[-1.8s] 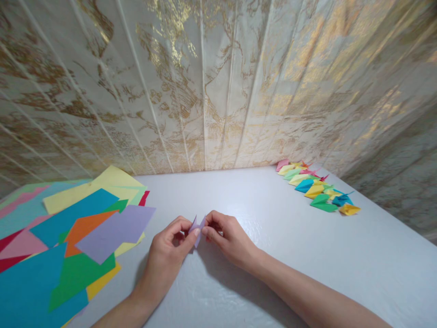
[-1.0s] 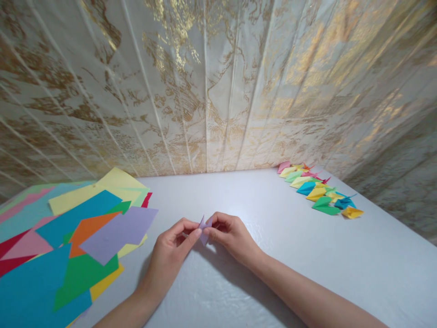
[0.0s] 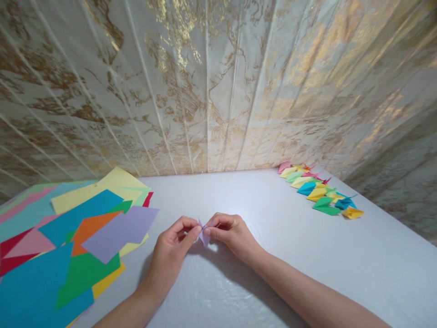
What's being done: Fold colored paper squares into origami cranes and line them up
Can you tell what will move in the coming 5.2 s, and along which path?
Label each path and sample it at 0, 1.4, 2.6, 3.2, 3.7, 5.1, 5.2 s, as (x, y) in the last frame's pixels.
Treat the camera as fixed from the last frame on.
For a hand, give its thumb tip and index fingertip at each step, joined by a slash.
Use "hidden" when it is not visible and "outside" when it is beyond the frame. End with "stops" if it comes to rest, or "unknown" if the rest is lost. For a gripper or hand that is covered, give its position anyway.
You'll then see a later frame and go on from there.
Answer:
lavender origami crane: (203, 234) (206, 226) (214, 228) (211, 230) (211, 233) (216, 230) (216, 231)
right hand: (201, 231)/(209, 237) (205, 226)/(209, 232) (210, 219)/(209, 224) (207, 223)/(205, 228) (210, 226)/(199, 227) (208, 225)/(209, 229) (208, 225)/(210, 229)

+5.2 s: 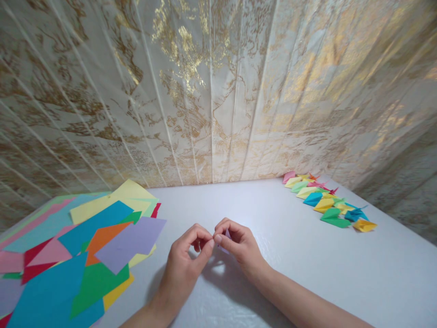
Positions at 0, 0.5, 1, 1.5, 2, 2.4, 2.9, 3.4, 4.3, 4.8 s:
lavender origami crane: (222, 242) (218, 243) (210, 236) (215, 240) (214, 238) (211, 232) (211, 229) (211, 231) (217, 241) (217, 240)
left hand: (212, 238)/(210, 250) (217, 237)/(213, 246) (207, 230)/(198, 242) (213, 235)/(207, 247) (213, 234)/(205, 249) (211, 234)/(208, 235) (212, 233)/(205, 238) (211, 234)/(200, 231) (220, 242)/(222, 258) (222, 243)/(224, 257)
right hand: (214, 237)/(216, 241) (215, 230)/(212, 228) (215, 237)/(211, 239) (212, 234)/(220, 237) (214, 233)/(219, 219) (213, 232)/(216, 236) (212, 234)/(219, 236) (209, 238)/(215, 228) (217, 229)/(222, 244) (217, 228)/(223, 242)

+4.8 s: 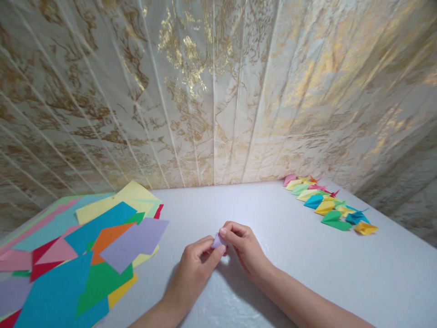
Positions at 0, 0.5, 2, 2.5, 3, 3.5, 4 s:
lavender origami crane: (218, 241) (214, 239) (217, 241) (212, 247) (284, 220) (391, 227) (385, 226)
left hand: (224, 244)/(225, 258) (221, 243)/(221, 258) (222, 246)/(221, 255) (214, 247)/(218, 249) (222, 249)/(223, 252) stops
right hand: (219, 229)/(225, 243) (214, 237)/(215, 245) (221, 227)/(221, 232) (213, 246)/(213, 246) (284, 218)/(279, 224) (389, 213)/(395, 230) (380, 209)/(374, 225)

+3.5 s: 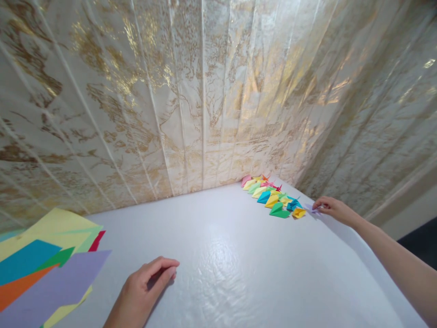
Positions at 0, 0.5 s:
right hand: (311, 199)/(316, 211) (306, 197)/(304, 210)

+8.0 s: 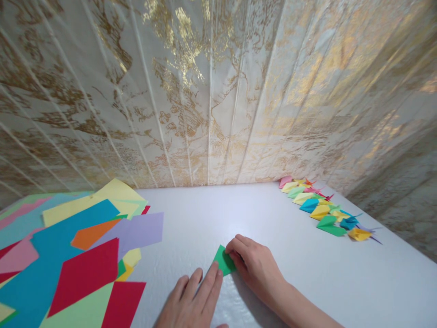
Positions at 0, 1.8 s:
left hand: (218, 310)/(220, 276) (216, 295)/(234, 276)

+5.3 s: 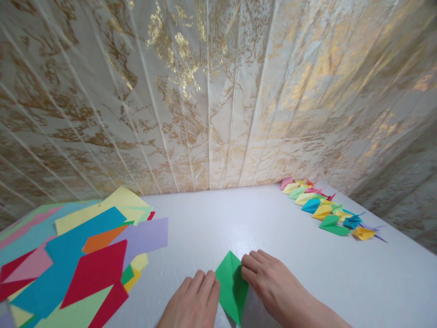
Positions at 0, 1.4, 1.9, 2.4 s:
green paper square: (232, 285) (228, 271) stops
right hand: (242, 280)/(248, 287) (236, 260)/(234, 261) stops

